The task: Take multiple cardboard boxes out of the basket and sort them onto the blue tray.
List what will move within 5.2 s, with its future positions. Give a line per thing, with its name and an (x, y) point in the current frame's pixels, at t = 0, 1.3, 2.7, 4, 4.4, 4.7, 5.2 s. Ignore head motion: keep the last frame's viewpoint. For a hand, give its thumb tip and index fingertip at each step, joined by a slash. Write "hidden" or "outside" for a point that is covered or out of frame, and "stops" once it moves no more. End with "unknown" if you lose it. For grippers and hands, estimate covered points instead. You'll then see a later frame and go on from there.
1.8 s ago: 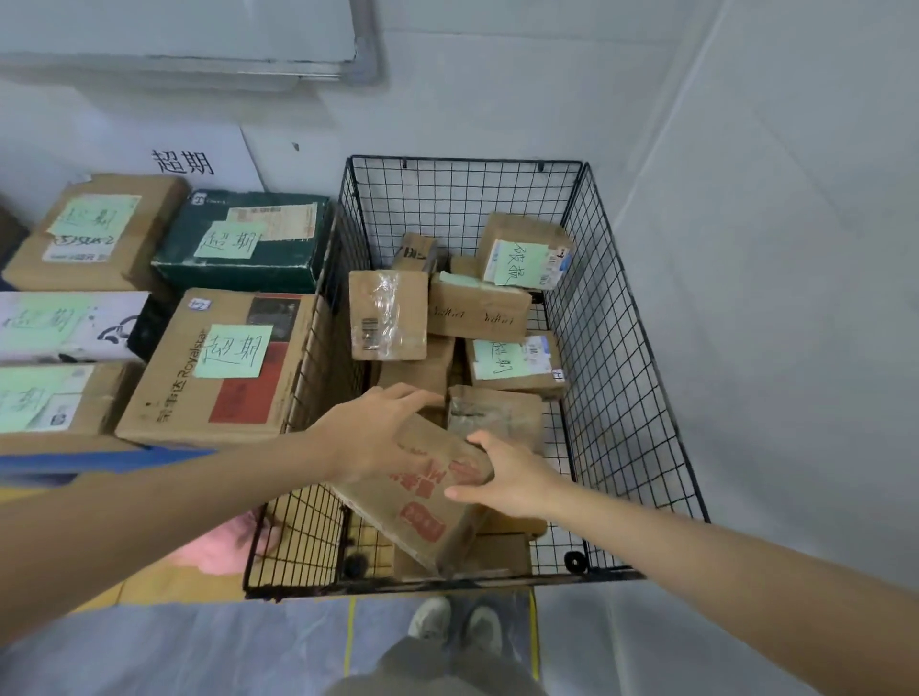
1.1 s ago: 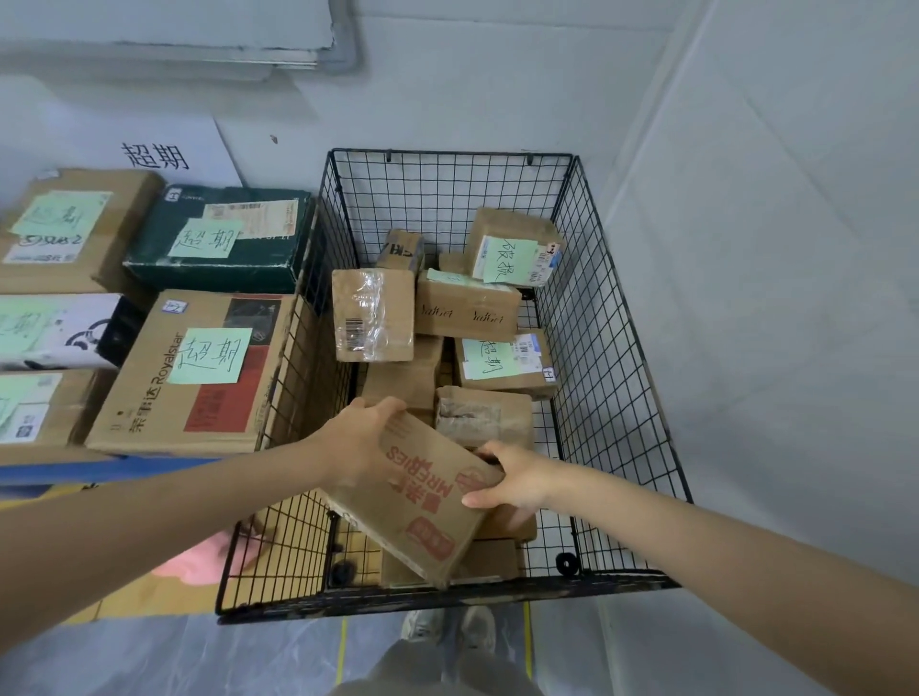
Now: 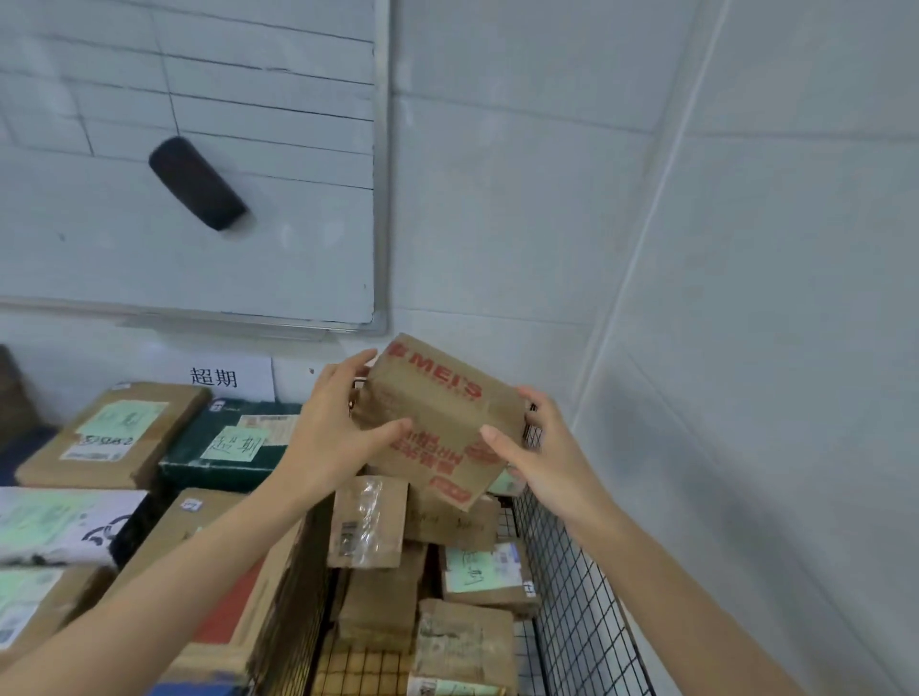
cardboard box with red print: (438, 419) (481, 342) (320, 400) hidden hidden outside outside
left hand: (410, 419)/(377, 343) (432, 395)/(388, 326) (294, 508)/(229, 453) unknown
right hand: (484, 425)/(506, 384) (531, 373)/(560, 327) (353, 403)/(402, 335) unknown

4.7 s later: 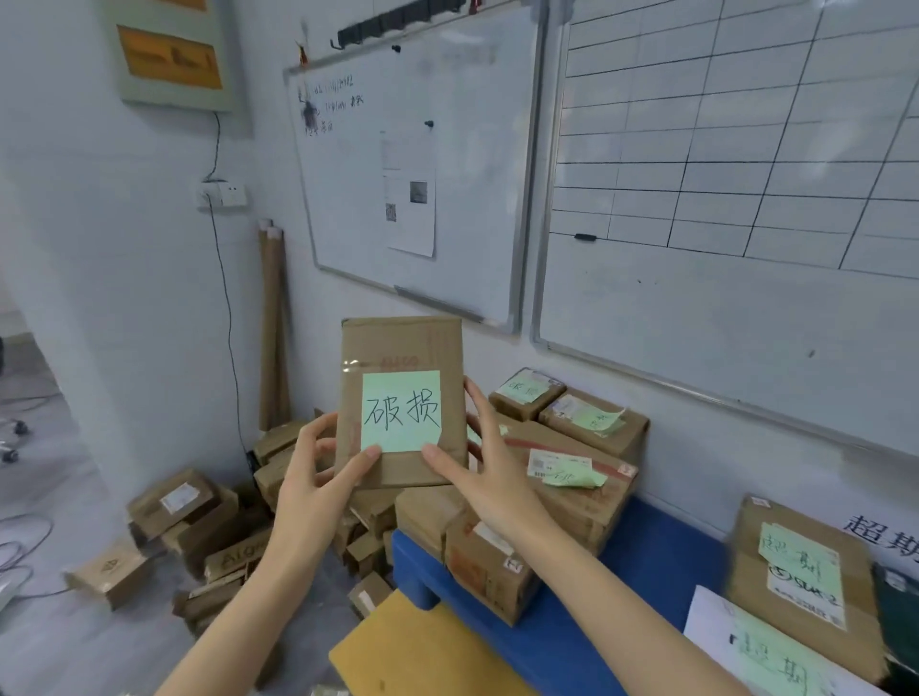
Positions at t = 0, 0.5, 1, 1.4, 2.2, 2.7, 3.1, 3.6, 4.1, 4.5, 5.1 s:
cardboard box with red print: (402, 402) (494, 380) (530, 378) (533, 386) (525, 373) stops
left hand: (374, 445)/(345, 410) (453, 388)/(447, 370) (475, 362)/(480, 348) (468, 370)/(471, 353) (475, 363)/(486, 340) (574, 414)/(595, 385) outside/(914, 633) unknown
right hand: (424, 447)/(465, 375) (505, 393)/(540, 359) (529, 370)/(562, 368) (532, 366)/(563, 370) (511, 378)/(537, 352) (630, 449)/(667, 426) outside unknown

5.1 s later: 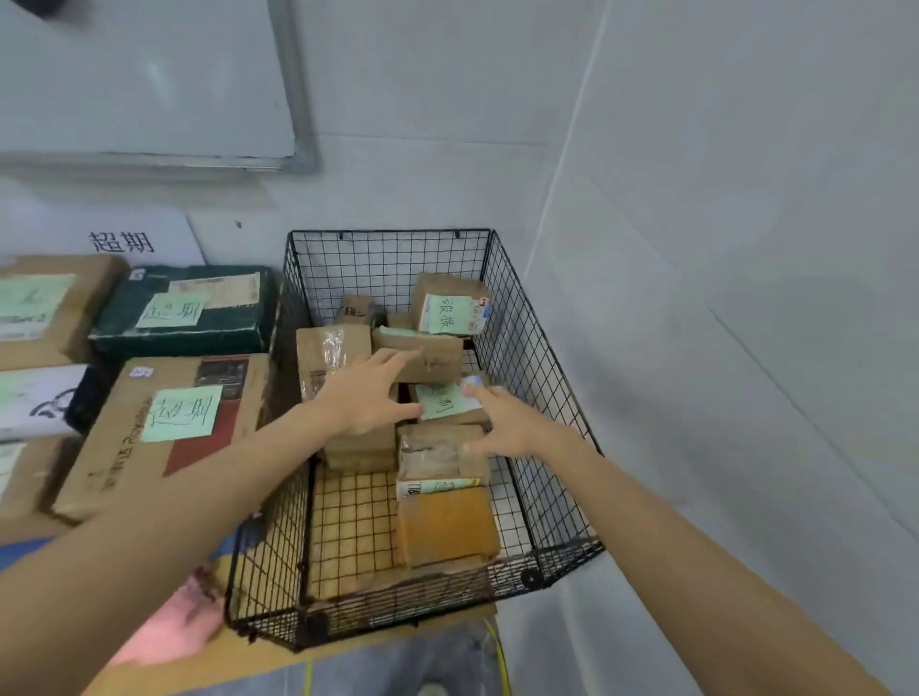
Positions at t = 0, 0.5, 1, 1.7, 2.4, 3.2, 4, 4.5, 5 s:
small taped brown box marked 1786: (441, 456) (437, 456) (436, 459) (448, 337) (415, 169) (329, 132) outside outside (84, 284)
left hand: (426, 404)/(419, 347) (413, 457)/(410, 402) (409, 485)/(421, 421) (417, 366)/(423, 293) (385, 232)/(352, 133) (284, 208)/(247, 140) outside outside (35, 308)/(5, 249)
right hand: (465, 450)/(463, 385) (464, 480)/(464, 410) (477, 483)/(456, 422) (490, 351)/(463, 287) (458, 199)/(475, 94) (360, 176)/(390, 77) outside/(22, 82) (16, 266)/(46, 178) (119, 258)/(147, 225)

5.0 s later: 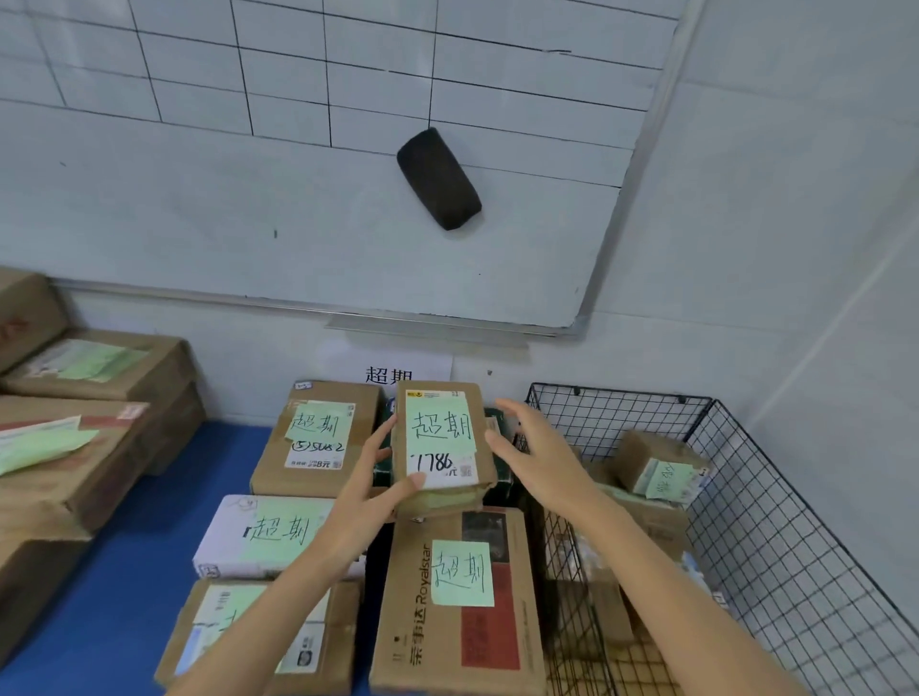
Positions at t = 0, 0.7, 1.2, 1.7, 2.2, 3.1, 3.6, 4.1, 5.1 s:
small taped brown box marked 1786: (442, 445) (453, 442) (488, 412) stops
small box wrapped in orange tape: outside outside outside outside outside outside outside outside (755, 461)
left hand: (425, 472)/(395, 410) (444, 477)/(432, 427) (480, 439)/(468, 398) (483, 435)/(469, 393) (520, 450)/(497, 410) (731, 626)/(692, 559) outside/(664, 663) outside (741, 451)/(729, 420)
right hand: (484, 429)/(491, 394) (510, 433)/(516, 399) (547, 434)/(554, 401) (574, 451)/(583, 414) (684, 484)/(703, 428) (726, 657)/(705, 579) outside/(703, 675) outside (781, 451)/(774, 415)

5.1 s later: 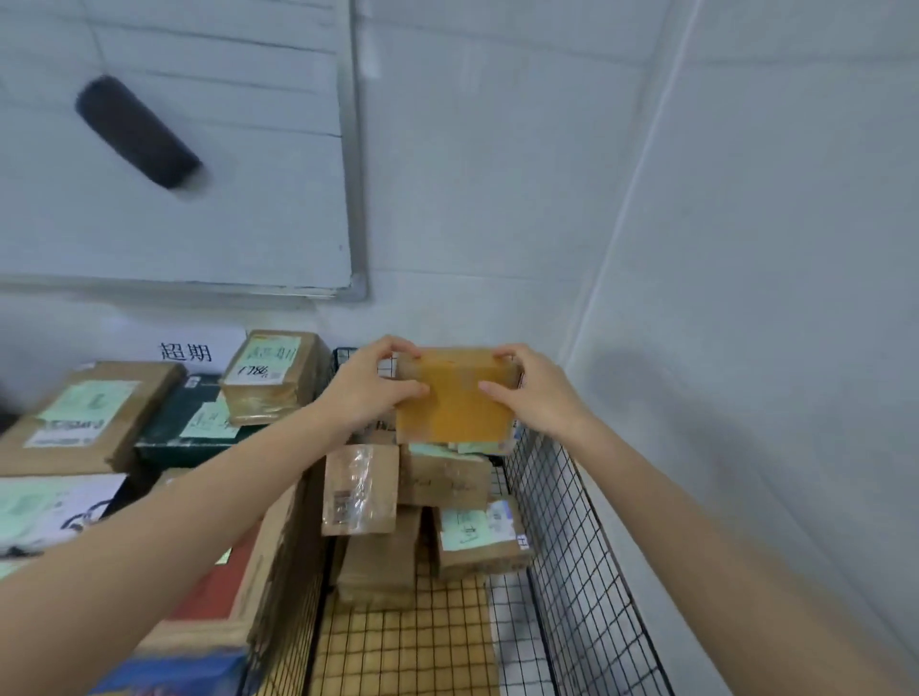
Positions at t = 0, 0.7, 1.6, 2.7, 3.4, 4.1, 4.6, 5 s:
small box wrapped in orange tape: (455, 395) (450, 256) (461, 240) (292, 339) (81, 335) (147, 386) (187, 403) (199, 377)
left hand: (429, 384)/(423, 356) (401, 262)/(355, 193) (409, 293)/(363, 216) (274, 419)/(225, 318) (41, 395)/(0, 328) (112, 402)/(102, 370) (166, 426)/(154, 383) (181, 404)/(173, 364)
right hand: (476, 382)/(491, 351) (479, 288)/(545, 191) (498, 234)/(531, 178) (328, 286)/(338, 246) (119, 361)/(130, 281) (189, 354)/(214, 301) (230, 368)/(244, 327) (244, 375)/(258, 335)

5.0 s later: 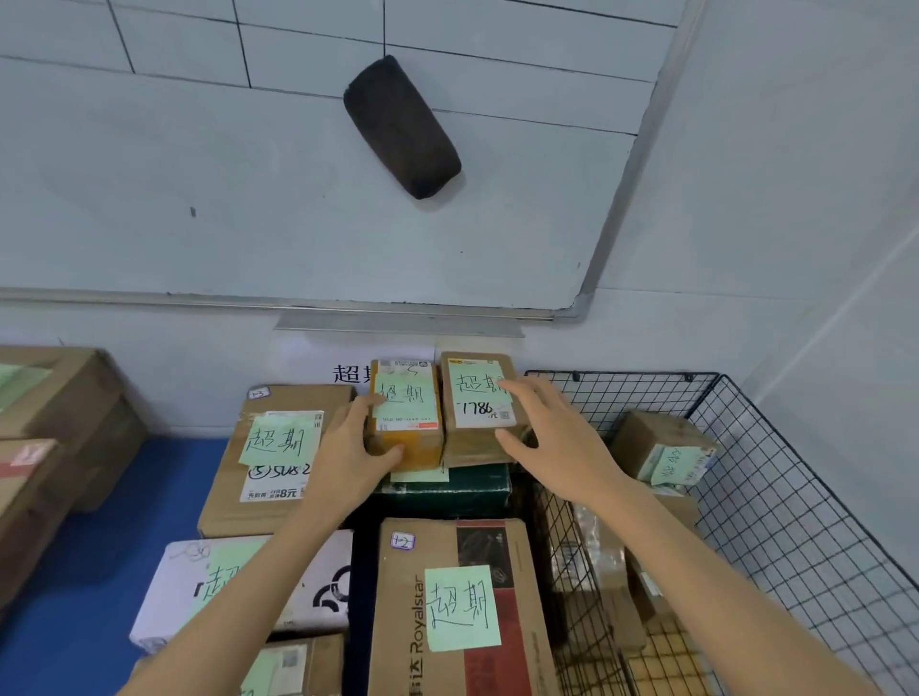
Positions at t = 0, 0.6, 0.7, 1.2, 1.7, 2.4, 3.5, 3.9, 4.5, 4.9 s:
long flat brown cardboard box: hidden hidden hidden outside outside outside (823, 679) (913, 540) outside outside
left hand: (401, 449)/(384, 400) (444, 448)/(415, 391) (487, 461)/(452, 395) (787, 574)/(698, 472) (802, 652)/(752, 564) outside (735, 689)/(692, 610) (757, 525)/(741, 464) outside (895, 530)/(912, 456)
right hand: (497, 425)/(500, 374) (553, 459)/(552, 400) (578, 467)/(574, 405) (760, 554)/(739, 468) (813, 677)/(765, 577) outside (816, 672)/(746, 604) (862, 542)/(810, 457) outside outside

